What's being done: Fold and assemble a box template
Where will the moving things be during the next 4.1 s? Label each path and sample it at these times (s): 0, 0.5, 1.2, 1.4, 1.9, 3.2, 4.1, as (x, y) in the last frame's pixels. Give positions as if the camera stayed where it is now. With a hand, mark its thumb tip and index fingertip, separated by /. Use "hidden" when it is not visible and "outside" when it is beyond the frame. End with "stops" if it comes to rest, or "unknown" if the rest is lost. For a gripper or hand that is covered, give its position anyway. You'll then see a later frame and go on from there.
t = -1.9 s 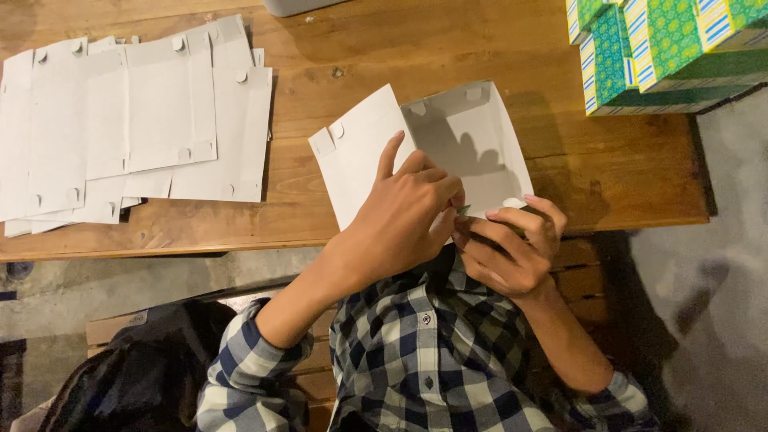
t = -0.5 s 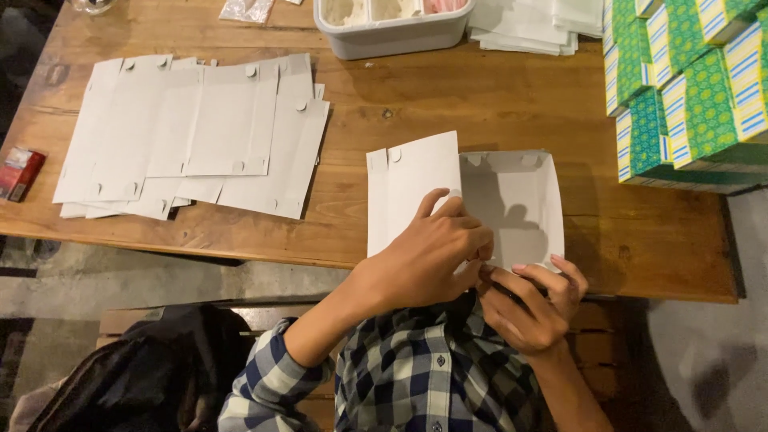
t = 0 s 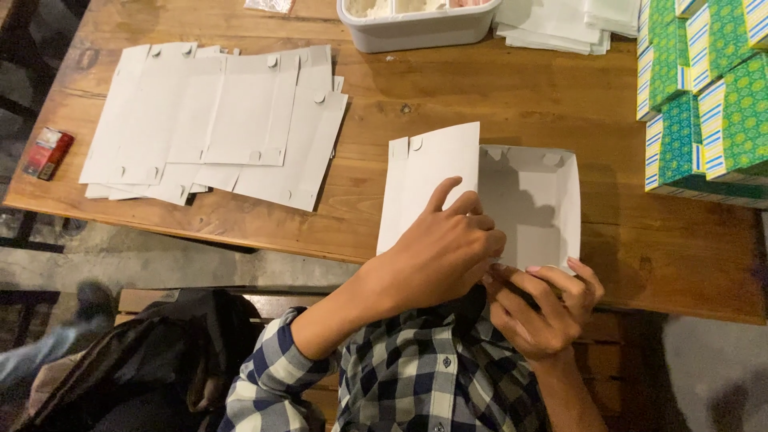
left hand: (481, 253)/(477, 258) (487, 252)/(489, 250) (493, 256)/(497, 254) (494, 257)/(493, 256) (485, 255)/(491, 252) (483, 259)/(491, 258) (478, 243)/(485, 253)
right hand: (498, 274)/(494, 294) (509, 272)/(499, 287) (521, 279)/(507, 290) (516, 271)/(500, 283) (518, 270)/(503, 286) (491, 280)/(501, 296) (506, 270)/(501, 282)

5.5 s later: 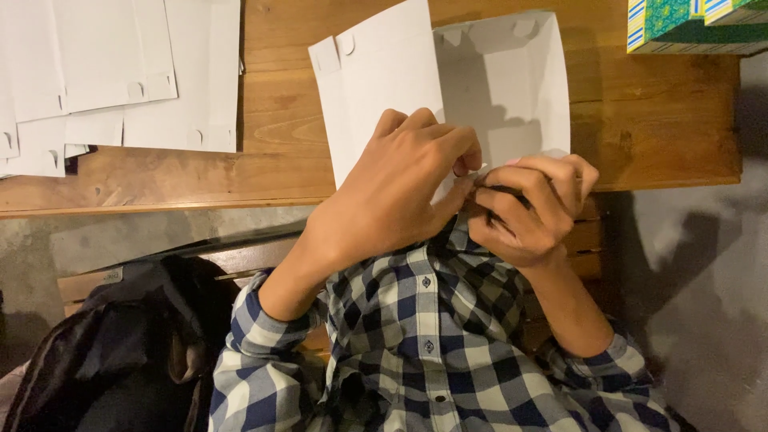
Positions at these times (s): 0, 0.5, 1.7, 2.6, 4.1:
green and white cardboard box: (442, 102) (435, 106) (432, 115) (441, 110) (471, 73)
left hand: (468, 180)/(464, 173) (461, 194)/(461, 169) (450, 189)/(461, 189) (436, 196)/(451, 189) (370, 105)/(396, 104)
right hand: (481, 191)/(475, 193) (482, 173)/(480, 188) (480, 181)/(490, 186) (470, 183)/(482, 193) (557, 173)/(535, 144)

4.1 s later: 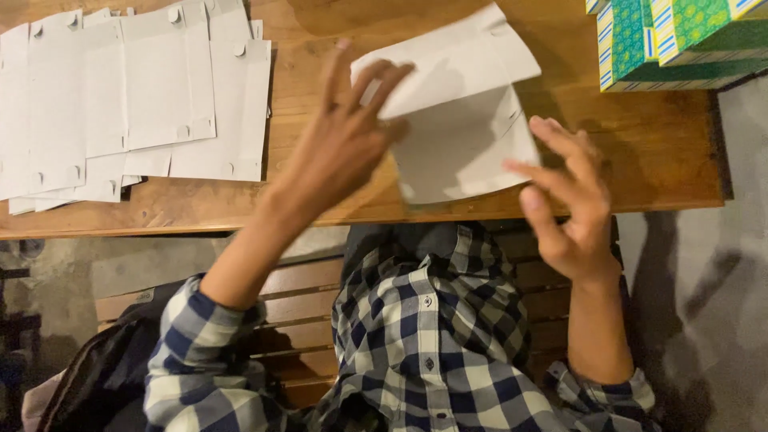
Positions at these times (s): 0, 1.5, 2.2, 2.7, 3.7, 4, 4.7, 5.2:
green and white cardboard box: (454, 110) outside outside outside outside outside (366, 0) outside
left hand: (373, 139)/(395, 137) outside (431, 23)/outside outside (436, 18)/outside (438, 20)/(440, 2) (439, 22)/(443, 6) (434, 11)/outside
right hand: (528, 190)/(510, 167) outside outside (456, 9)/outside (461, 10)/(469, 4) (462, 10)/(473, 4) (461, 16)/(475, 12) (452, 16)/(466, 6)

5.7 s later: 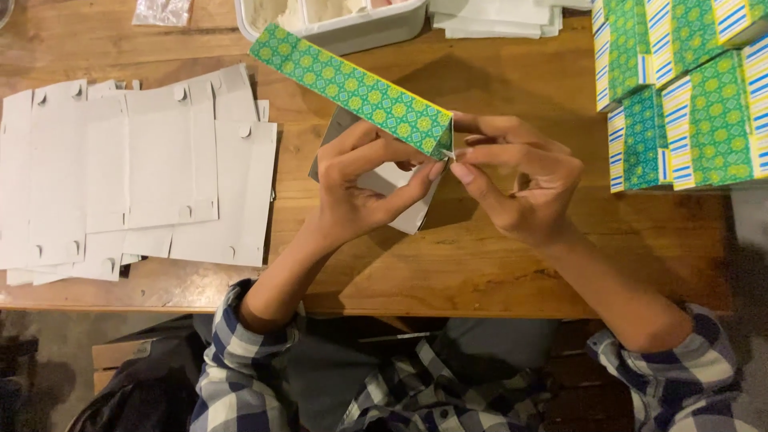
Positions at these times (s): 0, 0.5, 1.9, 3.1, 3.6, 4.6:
green and white cardboard box: (370, 125) (370, 125) (374, 143) (372, 144) (367, 142) (427, 163)
left hand: (434, 163)/(430, 159) (438, 168)/(433, 159) (458, 172)/(449, 166) (449, 170)/(440, 166) (455, 174)/(432, 163) (356, 115)/(310, 96)
right hand: (451, 166)/(460, 163) (456, 164)/(467, 155) (483, 152)/(491, 152) (463, 165)/(473, 155) (452, 170)/(475, 160) (520, 81)/(541, 56)

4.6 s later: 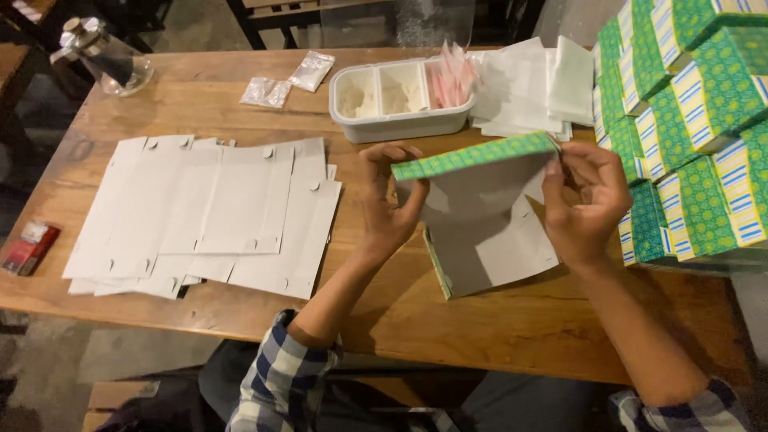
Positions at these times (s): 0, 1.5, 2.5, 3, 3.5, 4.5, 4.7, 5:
green and white cardboard box: (482, 214) (510, 191) (512, 190) (510, 192) (514, 195) (475, 196) stops
left hand: (431, 174)/(404, 156) (470, 208)/(468, 204) (468, 203)/(466, 193) (470, 206)/(472, 199) (466, 198)/(466, 189) (449, 181)/(433, 151) (456, 185)/(450, 172) (459, 183)/(442, 189)
right hand: (554, 162)/(570, 146) (489, 213)/(500, 205) (489, 209)/(498, 203) (486, 213)/(490, 205) (479, 215)/(473, 197) (553, 162)/(544, 152) (559, 162)/(547, 154) (541, 190)/(531, 158)

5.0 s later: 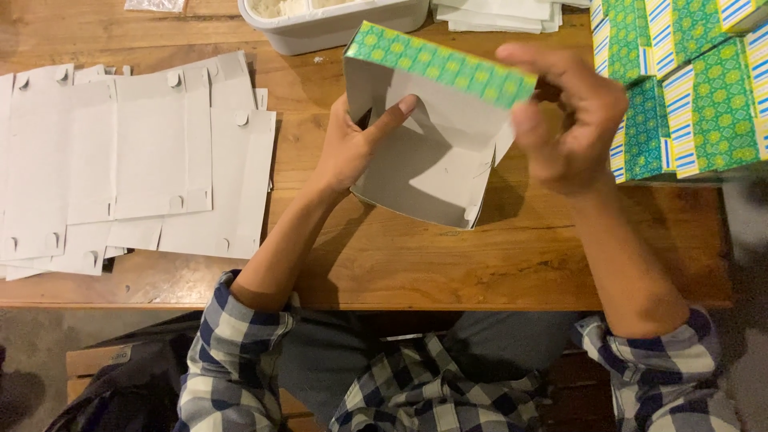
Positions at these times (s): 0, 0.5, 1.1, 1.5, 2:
green and white cardboard box: (432, 126) (439, 131) (447, 120) (449, 140) (506, 126)
left hand: (410, 104)/(392, 114) (405, 110)/(382, 60) (415, 119)/(359, 72) (418, 122)/(369, 70) (504, 316)/(545, 305)
right hand: (518, 106)/(505, 59) (527, 41)/(551, 89) (476, 95)/(525, 8) (452, 138)/(435, 117) (511, 111)/(493, 102)

